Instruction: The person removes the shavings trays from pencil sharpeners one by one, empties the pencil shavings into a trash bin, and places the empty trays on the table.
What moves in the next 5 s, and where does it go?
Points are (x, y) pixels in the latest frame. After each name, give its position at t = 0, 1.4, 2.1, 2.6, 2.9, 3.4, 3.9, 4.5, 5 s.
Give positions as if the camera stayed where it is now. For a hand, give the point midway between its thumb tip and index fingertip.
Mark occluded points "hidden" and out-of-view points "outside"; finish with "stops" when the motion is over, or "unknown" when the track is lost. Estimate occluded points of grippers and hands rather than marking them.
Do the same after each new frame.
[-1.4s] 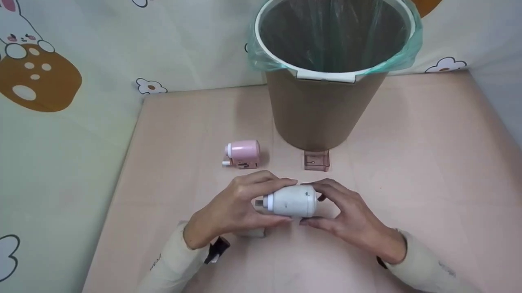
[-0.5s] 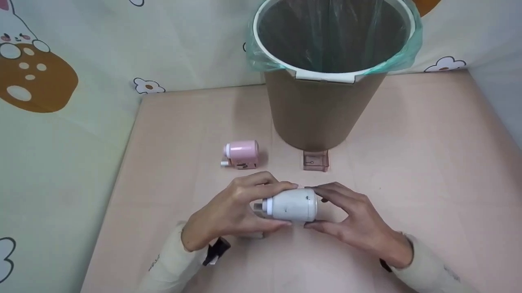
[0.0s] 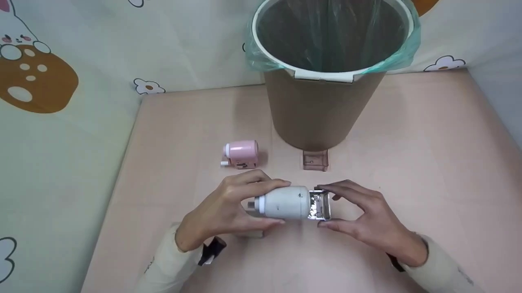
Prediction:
pale gray pencil sharpener: (283, 203) (264, 195) (250, 183) (244, 182) (241, 181) stops
smoky transparent shavings tray: (318, 205) (323, 192) (326, 184) (328, 179) (327, 179) (328, 173) (332, 162) (338, 152) (345, 136)
left hand: (282, 207) (264, 199) (250, 187) (243, 185) (240, 184) stops
right hand: (317, 209) (329, 198) (332, 188) (334, 185) (333, 182) (334, 176) (341, 166) (347, 154) (355, 138)

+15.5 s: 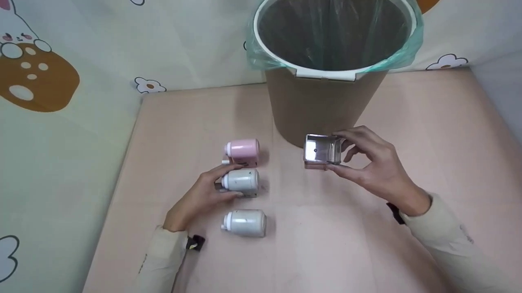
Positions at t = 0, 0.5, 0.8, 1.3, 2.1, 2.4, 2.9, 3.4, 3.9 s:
smoky transparent shavings tray: (323, 150) (321, 158) (320, 162) (318, 172) (318, 178) stops
right hand: (327, 154) (325, 163) (323, 167) (322, 176) (323, 184) stops

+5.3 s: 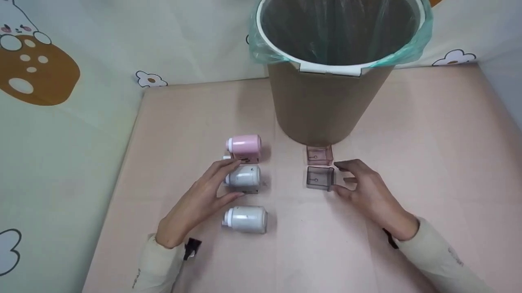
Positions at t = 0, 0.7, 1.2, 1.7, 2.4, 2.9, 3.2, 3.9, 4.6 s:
pale gray pencil sharpener: (246, 219) (246, 219) (246, 219) (246, 219) (248, 220) (250, 219) (253, 217) (266, 216) (271, 219)
left hand: (238, 181) (240, 193) (246, 207) (251, 219) (250, 221) (252, 221) (257, 220) (270, 218) (277, 220)
right hand: (330, 179) (327, 184) (322, 191) (319, 197) (315, 202) (311, 203) (311, 201) (304, 208) (293, 220)

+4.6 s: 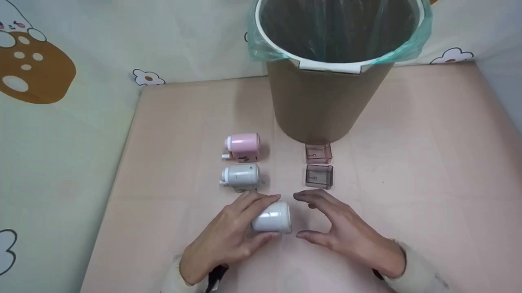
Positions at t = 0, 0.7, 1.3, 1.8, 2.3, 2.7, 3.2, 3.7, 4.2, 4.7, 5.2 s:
pale gray pencil sharpener: (270, 217) (283, 221) (285, 219) (286, 219) (288, 217) (289, 217) (286, 217) (286, 217) (282, 218) (279, 217) (275, 216)
left hand: (276, 218) (288, 222) (290, 221) (292, 221) (294, 220) (295, 221) (291, 220) (292, 220) (288, 221) (283, 219) (280, 218)
right hand: (292, 218) (287, 228) (290, 224) (293, 225) (297, 223) (298, 222) (299, 223) (302, 222) (313, 222) (322, 218) (324, 217)

